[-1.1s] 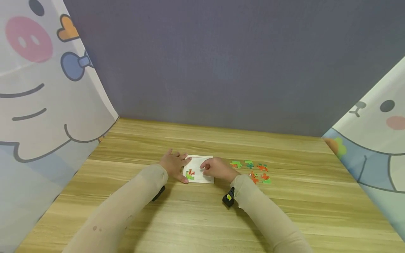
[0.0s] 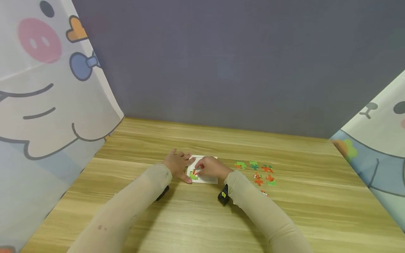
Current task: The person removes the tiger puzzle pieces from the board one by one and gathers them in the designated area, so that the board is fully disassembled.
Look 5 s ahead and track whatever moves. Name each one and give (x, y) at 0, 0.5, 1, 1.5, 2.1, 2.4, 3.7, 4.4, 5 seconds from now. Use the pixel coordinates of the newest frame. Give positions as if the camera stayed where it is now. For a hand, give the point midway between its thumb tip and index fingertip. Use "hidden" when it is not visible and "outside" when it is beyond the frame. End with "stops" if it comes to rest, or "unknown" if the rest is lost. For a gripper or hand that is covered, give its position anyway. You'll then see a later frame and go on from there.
green and orange puzzle piece: (194, 175) (194, 175) (193, 175) (193, 174) (192, 173) (195, 173) (212, 174) (219, 178) (232, 181)
right hand: (195, 175) (193, 177) (193, 176) (193, 175) (192, 175) (194, 174) (212, 175) (220, 179) (234, 182)

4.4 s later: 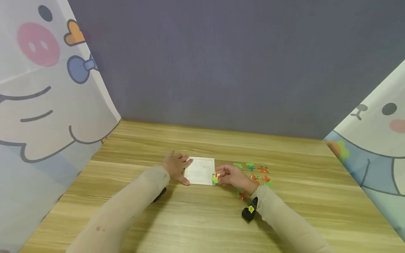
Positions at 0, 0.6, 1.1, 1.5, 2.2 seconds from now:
green and orange puzzle piece: (216, 179) (229, 182) (244, 187) (262, 192) (271, 197)
right hand: (217, 179) (230, 182) (247, 187) (264, 193) (276, 199)

